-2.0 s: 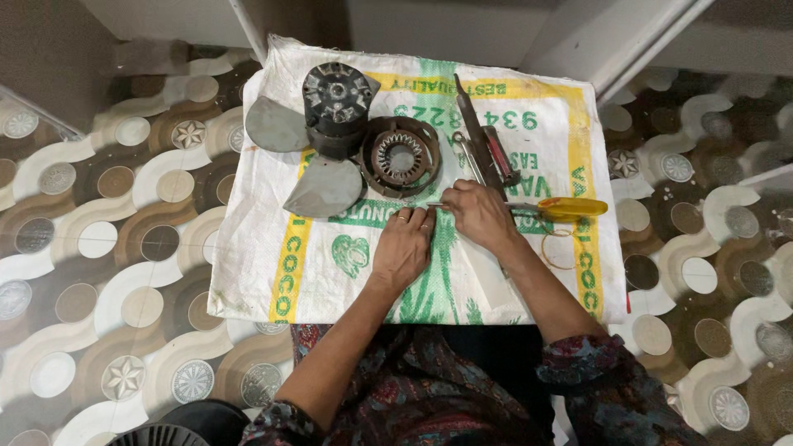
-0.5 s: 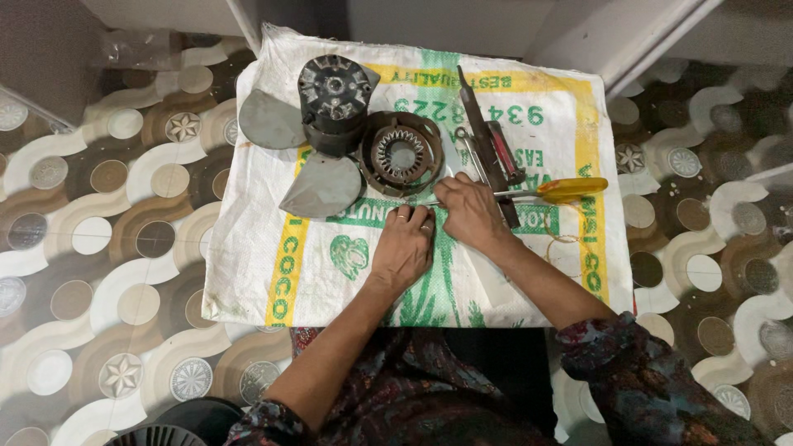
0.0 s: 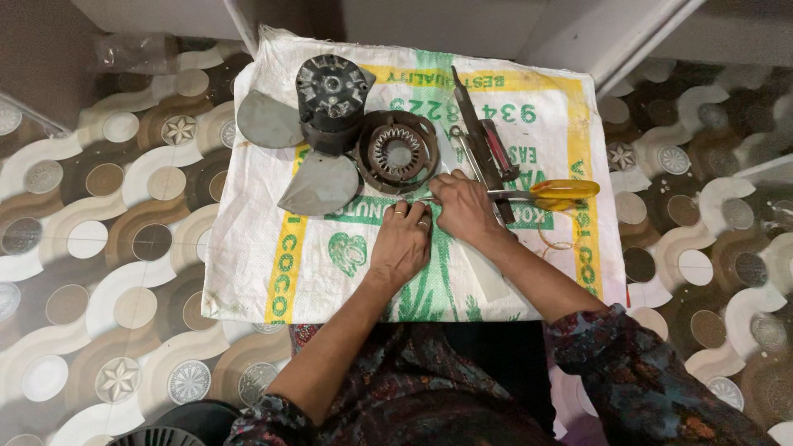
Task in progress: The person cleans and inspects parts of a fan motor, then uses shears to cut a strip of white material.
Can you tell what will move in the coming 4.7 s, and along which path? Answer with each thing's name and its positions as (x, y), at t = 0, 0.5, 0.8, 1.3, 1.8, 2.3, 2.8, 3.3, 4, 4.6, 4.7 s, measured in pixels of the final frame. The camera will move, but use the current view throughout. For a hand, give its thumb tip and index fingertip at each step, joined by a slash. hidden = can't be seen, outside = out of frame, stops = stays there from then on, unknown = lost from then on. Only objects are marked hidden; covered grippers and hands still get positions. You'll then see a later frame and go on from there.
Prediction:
yellow-handled shears: (520, 193) (519, 199) (525, 183) (521, 188) (515, 176) (522, 212) stops
long white insulation strip: (482, 265) (482, 265) (482, 265) (482, 265) (482, 265) (453, 259) stops
left hand: (424, 234)/(424, 222) (426, 234)/(426, 218) (425, 233)/(421, 216) (420, 224)/(416, 200) (416, 224)/(419, 197) (408, 223)/(404, 188) (417, 208)/(420, 207) (424, 213)/(425, 211) stops
right hand: (449, 204)/(440, 197) (450, 198)/(437, 191) (452, 196)/(449, 198) (460, 204)/(442, 201) (447, 206)/(446, 202) (420, 211)/(422, 198) (432, 211)/(432, 208) (428, 211)/(428, 205) (430, 214)/(425, 208) (437, 206)/(439, 204) (433, 200)/(437, 201)

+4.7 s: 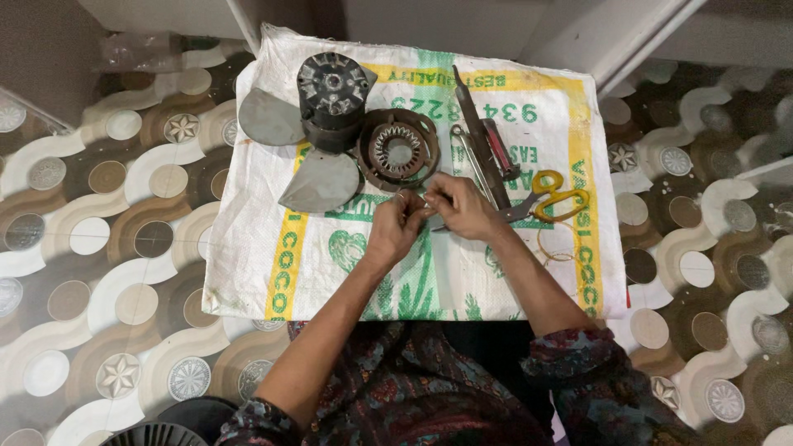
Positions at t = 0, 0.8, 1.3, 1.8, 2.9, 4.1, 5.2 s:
yellow-handled shears: (522, 211) (522, 211) (522, 211) (522, 211) (519, 200) (515, 203) (511, 192)
left hand: (424, 212)/(419, 211) (413, 198)/(417, 203) (408, 204)/(410, 208) (404, 204)/(401, 209) (417, 236)/(409, 213) stops
right hand: (431, 198)/(435, 199) (422, 202)/(424, 204) (419, 217)/(418, 212) (414, 214)/(418, 216) (454, 203)/(440, 197) (447, 202)/(439, 203) (439, 198)/(433, 193)

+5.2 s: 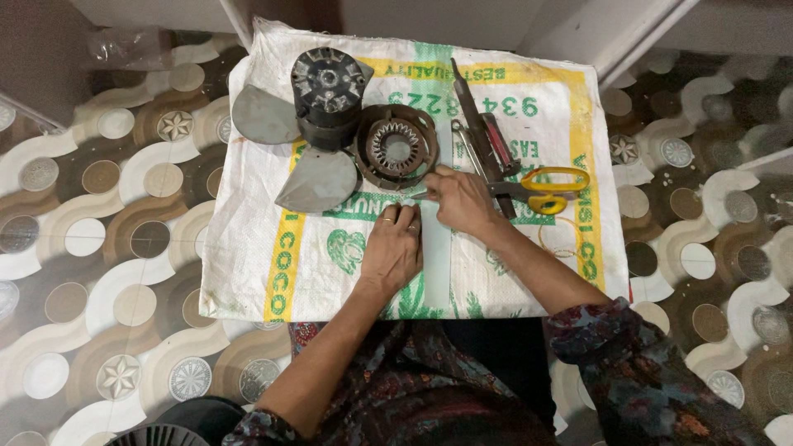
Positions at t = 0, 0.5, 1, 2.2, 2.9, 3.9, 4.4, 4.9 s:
small white insulation piece: hidden hidden hidden (411, 208) (417, 207) (418, 199) (417, 195) (418, 185)
left hand: (421, 236)/(415, 208) (420, 232)/(413, 200) (419, 231)/(411, 195) (403, 209)/(403, 200) (409, 209)/(408, 206) (409, 204)/(411, 197) (411, 199)/(413, 191) (416, 174)/(418, 177)
right hand: (440, 196)/(434, 191) (440, 198)/(444, 197) (437, 202)/(435, 196) (422, 212)/(423, 210) (423, 205)/(420, 201) (436, 204)/(422, 193) (429, 200)/(429, 197) (428, 189)/(427, 183)

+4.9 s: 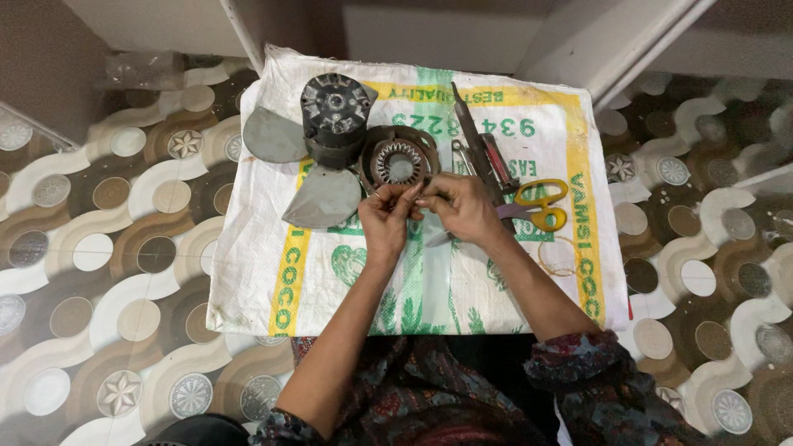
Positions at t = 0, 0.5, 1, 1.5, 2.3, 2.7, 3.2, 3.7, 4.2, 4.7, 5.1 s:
round motor stator housing: (399, 162) (409, 166) (411, 162) (423, 173) stops
small white insulation piece: (418, 198) (425, 179) (425, 180) (444, 188) (436, 182) (436, 183) hidden hidden hidden hidden hidden
left hand: (415, 188)/(417, 190) (414, 137)/(414, 114) (411, 131)/(401, 118) (448, 154)/(446, 133) (458, 150)/(448, 141) (456, 149)/(448, 141) stops
right hand: (427, 201)/(426, 196) (436, 182)/(433, 182) (437, 184)/(438, 185) (452, 194)/(451, 192) (448, 194)/(442, 190) (446, 190)/(444, 186) (452, 190)/(445, 185) (441, 185)/(447, 186) (440, 188)/(441, 189) (441, 188)/(442, 185) (435, 195)/(447, 187)

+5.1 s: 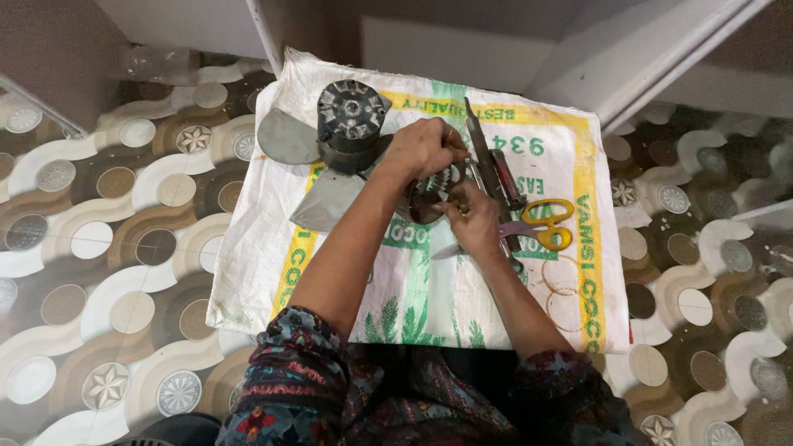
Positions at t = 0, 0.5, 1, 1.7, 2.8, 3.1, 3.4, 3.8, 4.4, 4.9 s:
right hand: (441, 203)/(453, 196) (446, 199)/(448, 197) (449, 199)/(451, 197) (447, 199)/(450, 199) (447, 201)/(449, 195) (444, 200)/(450, 193) (442, 200)/(449, 196) (444, 200)/(449, 197) (447, 200)/(450, 194) (457, 204)/(451, 197)

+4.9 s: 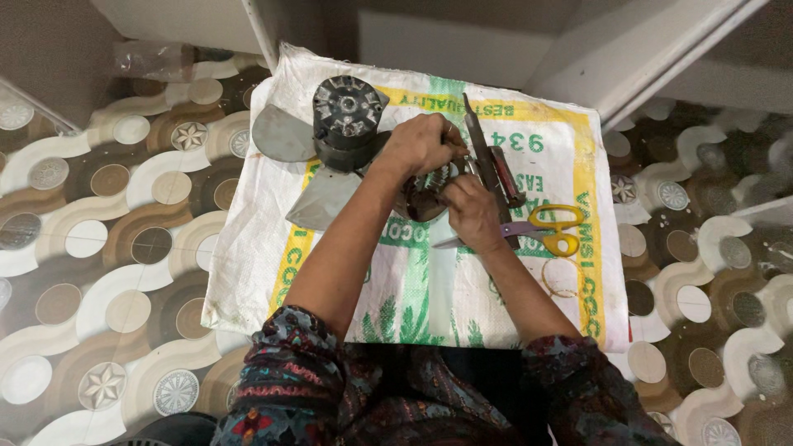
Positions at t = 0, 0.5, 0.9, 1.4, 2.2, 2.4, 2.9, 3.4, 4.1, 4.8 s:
thin metal rod tool: hidden hidden hidden hidden hidden hidden (457, 206) (451, 205) (441, 205) (438, 202)
left hand: (461, 151)/(452, 144) (467, 157)/(456, 142) (448, 158)/(440, 145) (464, 180)/(449, 161) (465, 173)/(447, 156) (454, 163)/(438, 148) (454, 155)/(432, 145) (454, 153)/(430, 143) (456, 151)/(425, 137) (457, 154)/(430, 144)
right hand: (454, 200)/(447, 194) (443, 197)/(447, 194) (431, 197)/(462, 152) (422, 207)/(426, 158) (424, 207)/(428, 173) (461, 188)/(463, 167) (465, 211)/(461, 193) (459, 214)/(460, 207) (463, 222)/(457, 213) (457, 225)/(452, 212)

